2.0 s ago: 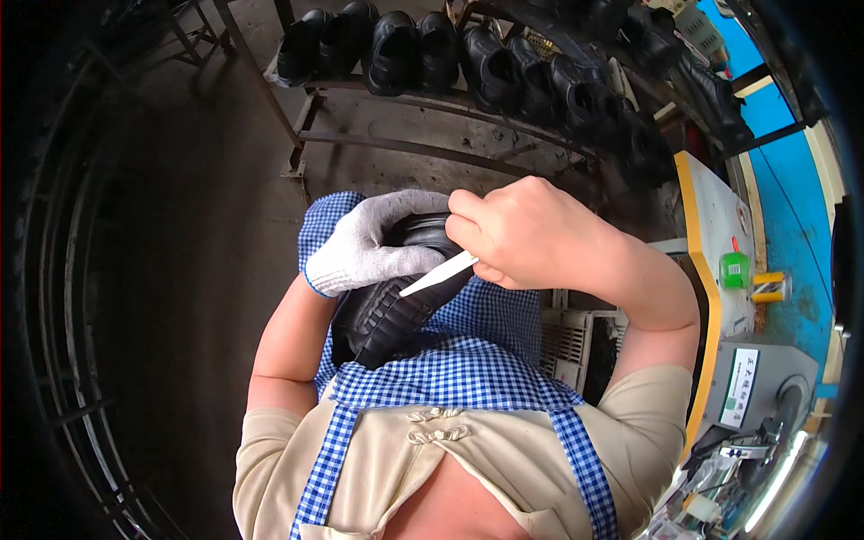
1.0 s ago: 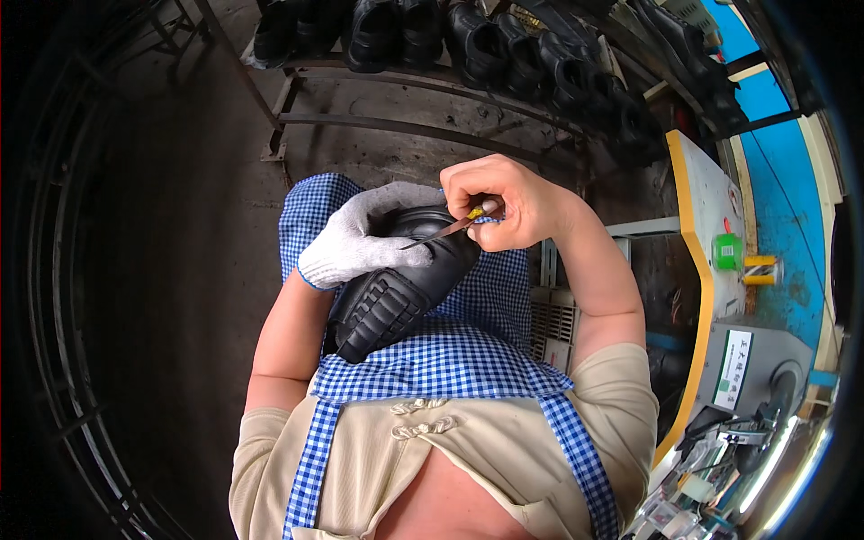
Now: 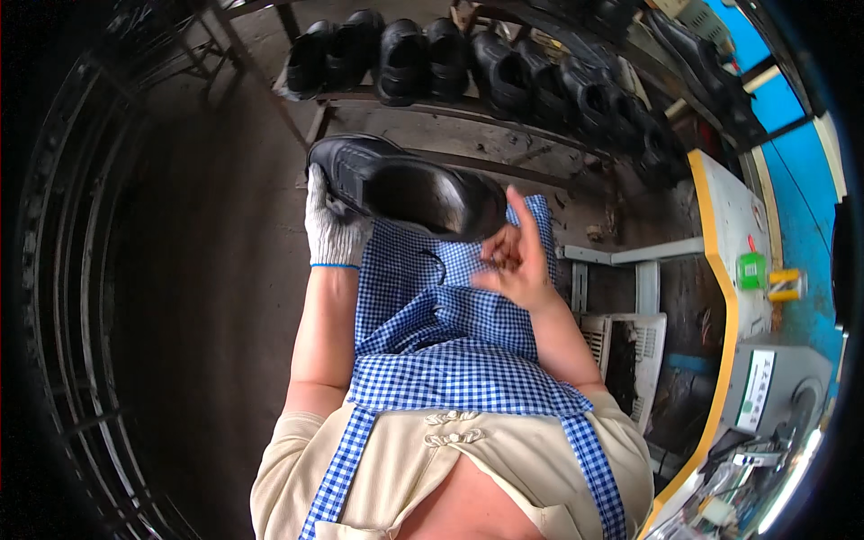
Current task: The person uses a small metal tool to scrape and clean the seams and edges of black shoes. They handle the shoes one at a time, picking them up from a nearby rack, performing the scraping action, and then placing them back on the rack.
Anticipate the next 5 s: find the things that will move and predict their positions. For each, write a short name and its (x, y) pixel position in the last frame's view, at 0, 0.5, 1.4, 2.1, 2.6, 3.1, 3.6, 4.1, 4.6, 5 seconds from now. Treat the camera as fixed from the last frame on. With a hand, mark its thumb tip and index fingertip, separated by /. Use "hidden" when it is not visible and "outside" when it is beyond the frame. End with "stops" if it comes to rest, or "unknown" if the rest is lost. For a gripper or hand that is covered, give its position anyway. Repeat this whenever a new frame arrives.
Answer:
small metal knife with yellow handle band: (497, 263) (486, 268) (462, 277) (482, 293) (458, 196) (440, 190) (435, 190) (417, 181) (457, 197) (564, 148)
black leather shoe: (408, 189) (457, 197) (407, 222) (417, 229) (427, 209) (389, 183) (383, 185) (375, 183) (413, 204) (437, 210)
left hand: (315, 168)/(339, 154) (370, 196)/(379, 180) (463, 246)/(462, 222) (453, 261)/(459, 239) (368, 203)/(403, 188) (409, 213)/(407, 194) (422, 208)/(423, 201) (413, 206)/(414, 195) (443, 233)/(445, 212) (436, 235)/(439, 219)
right hand: (468, 284)/(506, 192) (464, 240)/(500, 154) (485, 228)/(488, 224) (485, 267)/(491, 252) (483, 231)/(470, 195) (469, 240)/(455, 203) (463, 242)/(450, 204) (440, 232)/(432, 191) (466, 201)/(451, 170) (502, 174)/(504, 165)

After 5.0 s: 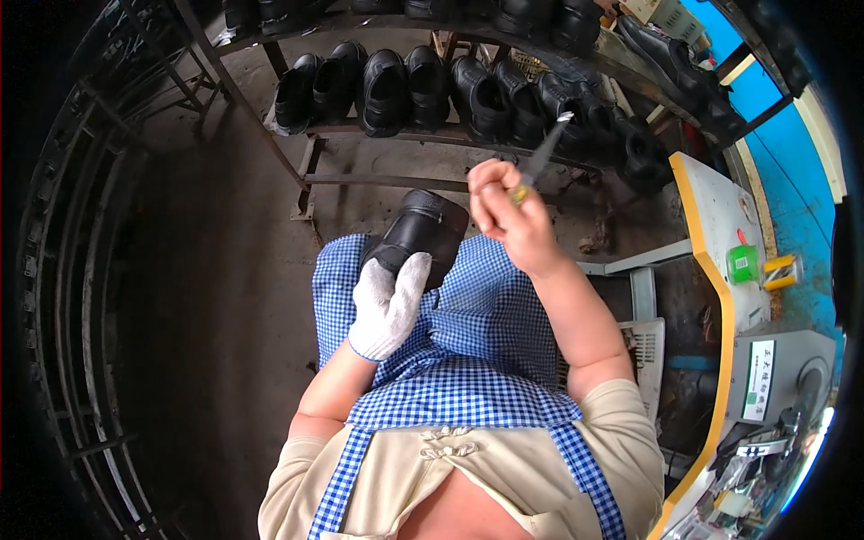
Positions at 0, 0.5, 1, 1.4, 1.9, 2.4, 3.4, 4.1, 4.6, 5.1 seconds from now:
small metal knife with yellow handle band: (535, 167) (443, 267) (445, 211) (475, 302) (469, 7) hidden (433, 322) (424, 229) (449, 304) (464, 302)
black leather shoe: (421, 236) (390, 237) (396, 261) (408, 277) outside hidden hidden hidden hidden hidden
black leather shoe: hidden hidden hidden hidden hidden hidden (325, 204) (375, 288) (400, 315) (430, 327)
left hand: (421, 260)/(424, 245) (427, 267)/(432, 251) (438, 288)/(450, 265) (432, 309)/(450, 290) (300, 280)/(304, 244) (342, 288)/(339, 260) (291, 169)/(301, 143) (396, 271)/(381, 207) (433, 309)/(429, 242) (464, 316)/(464, 262)
right hand: (477, 198)/(479, 189) (464, 234)/(449, 223) (440, 212)/(446, 198) (451, 326)/(418, 244) (597, 89)/(638, 18) unknown

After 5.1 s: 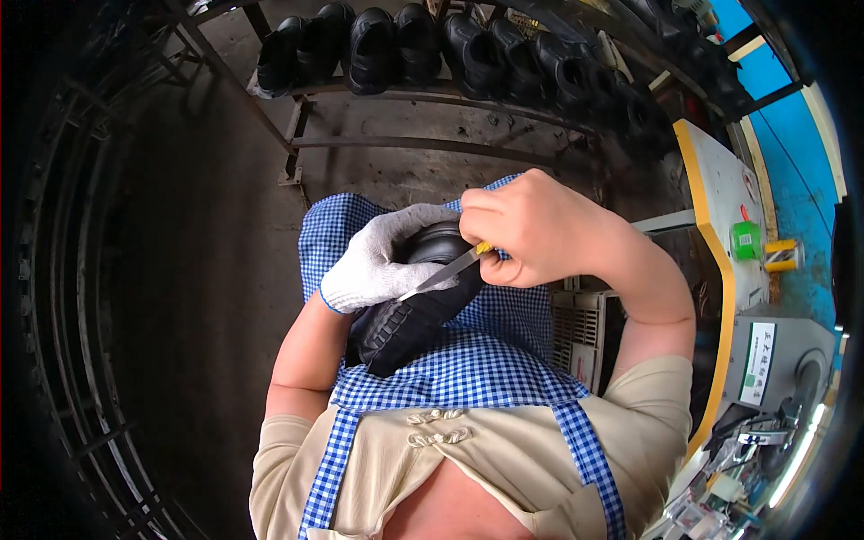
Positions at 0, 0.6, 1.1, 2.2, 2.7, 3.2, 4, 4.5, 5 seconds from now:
small metal knife with yellow handle band: (456, 266) (466, 276) (471, 281) (489, 241) (492, 234) (480, 273) (460, 227) (448, 224) (457, 229)
black leather shoe: (416, 297) (429, 301) (433, 311) (461, 305) (461, 302) (438, 282) (391, 279) (384, 283) (383, 285)
left hand: (457, 282)/(456, 222) (448, 287)/(450, 223) (455, 290)/(461, 230) (461, 291)/(462, 234) (459, 290)/(463, 233) (421, 265)/(421, 206) (416, 264)/(401, 194) stops
right hand: (493, 249)/(488, 235) (498, 261)/(493, 246) (505, 263)/(500, 249) (495, 260)/(497, 247) (493, 257)/(494, 244) (499, 270)/(500, 261) (503, 242)/(480, 224) (491, 241)/(465, 221) (484, 244)/(465, 224)

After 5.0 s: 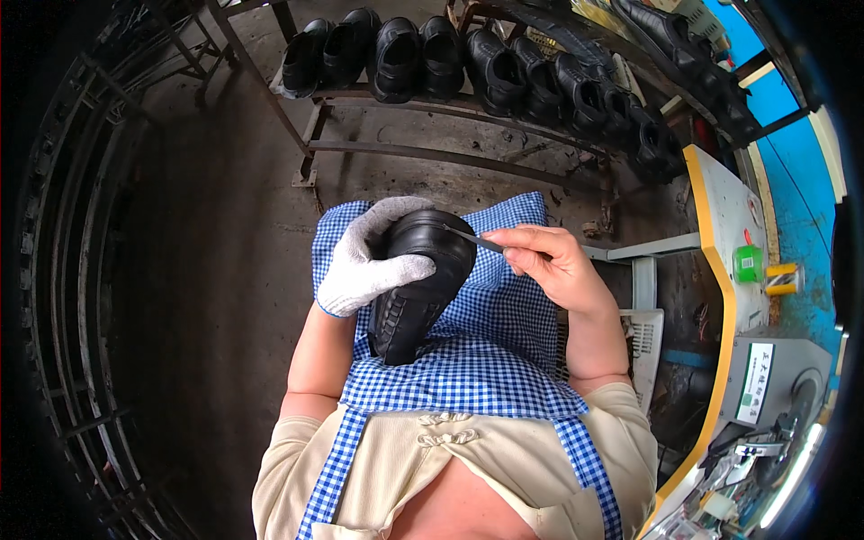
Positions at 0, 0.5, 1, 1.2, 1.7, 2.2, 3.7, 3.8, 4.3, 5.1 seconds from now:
small metal knife with yellow handle band: (478, 240) (476, 224) (517, 269) (521, 251) (531, 193) (467, 216) hidden hidden hidden hidden
black leather shoe: (419, 286) (429, 289) (393, 228) (458, 217) (473, 201) (420, 195) (425, 187) (447, 157) hidden hidden
left hand: (434, 270)/(424, 208) (451, 278)/(440, 215) (301, 168)/(348, 154) (364, 187)/(390, 179) (379, 196)/(381, 174) (453, 223)/(457, 197) (459, 257)/(466, 227) (443, 251)/(449, 219) (409, 244)/(408, 214) (413, 240)/(417, 222)
right hand: (503, 256)/(486, 236) (491, 244)/(477, 217) (487, 303)/(497, 225) (477, 290)/(522, 190) (476, 239)/(518, 159) (477, 214)/(475, 192) (471, 254)/(473, 171) (497, 230)/(526, 140) unknown

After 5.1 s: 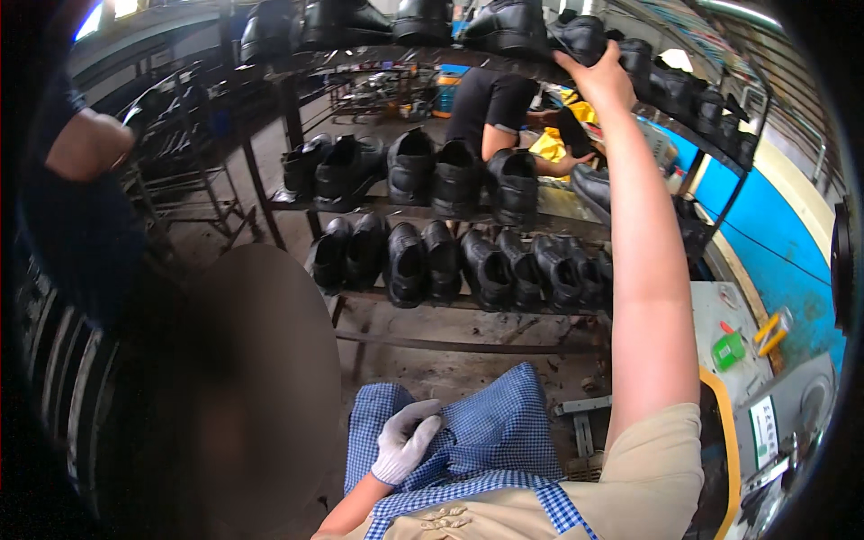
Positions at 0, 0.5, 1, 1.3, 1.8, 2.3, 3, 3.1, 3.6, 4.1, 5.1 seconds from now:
small metal knife with yellow handle band: hidden hidden hidden (485, 410) (510, 390) (485, 394) (494, 366) (497, 362) (465, 376) (462, 380) (486, 370)
black leather shoe: (581, 39) (666, 141) (456, 396) (445, 395) (447, 401) (422, 394) (445, 388) (446, 385) (427, 385) (416, 388) (446, 405)
left hand: (434, 420)/(435, 407) (445, 425)/(447, 409) (443, 384)/(454, 378) (462, 409)/(461, 391) (460, 413)/(458, 397) (456, 413)/(452, 400) (422, 387)/(434, 379) (437, 396)/(440, 386) (427, 387)/(437, 374) (425, 389)/(431, 380) (446, 403)/(455, 394)
right hand: (555, 56)/(614, 45) (711, 196)/(759, 183) (469, 414)/(470, 362) (491, 404)/(478, 388) (477, 398)/(482, 391) (471, 411)/(476, 411) (486, 385)/(478, 371) (490, 383)/(485, 364) (482, 402)/(475, 380) (483, 409)/(471, 388) (501, 386)/(494, 367)

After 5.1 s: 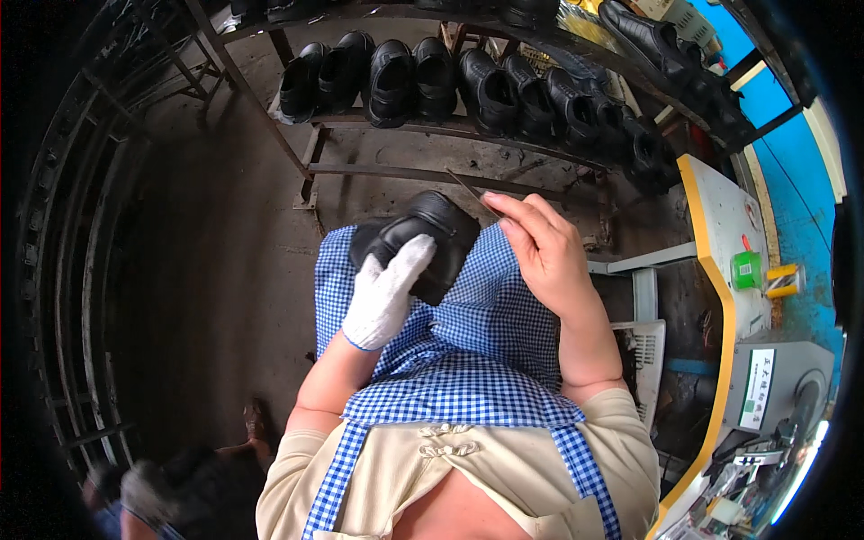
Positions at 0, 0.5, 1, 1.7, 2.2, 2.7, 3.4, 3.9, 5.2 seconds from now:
small metal knife with yellow handle band: (479, 198) (452, 202) (452, 230) (451, 292) (461, 325) (460, 274) (461, 264) (483, 252) hidden
black leather shoe: (421, 243) (386, 219) (408, 217) (402, 323) (419, 340) (415, 316) (415, 315) (411, 316) (743, 12)
left hand: (421, 240)/(435, 229) (464, 286)/(463, 268) (340, 242)/(266, 198) (429, 302)/(417, 232) (467, 326)/(464, 264) (444, 295)/(430, 235) (441, 297)/(422, 238) (437, 293)/(419, 235) (352, 228)/(369, 209)
right hand: (498, 223)/(490, 195) (463, 263)/(455, 231) (491, 249)/(451, 245) (473, 270)/(445, 260) (497, 301)/(494, 287) (490, 289)/(471, 264) (505, 282)/(477, 266) (519, 277)/(499, 252) (753, 116)/(769, 100)

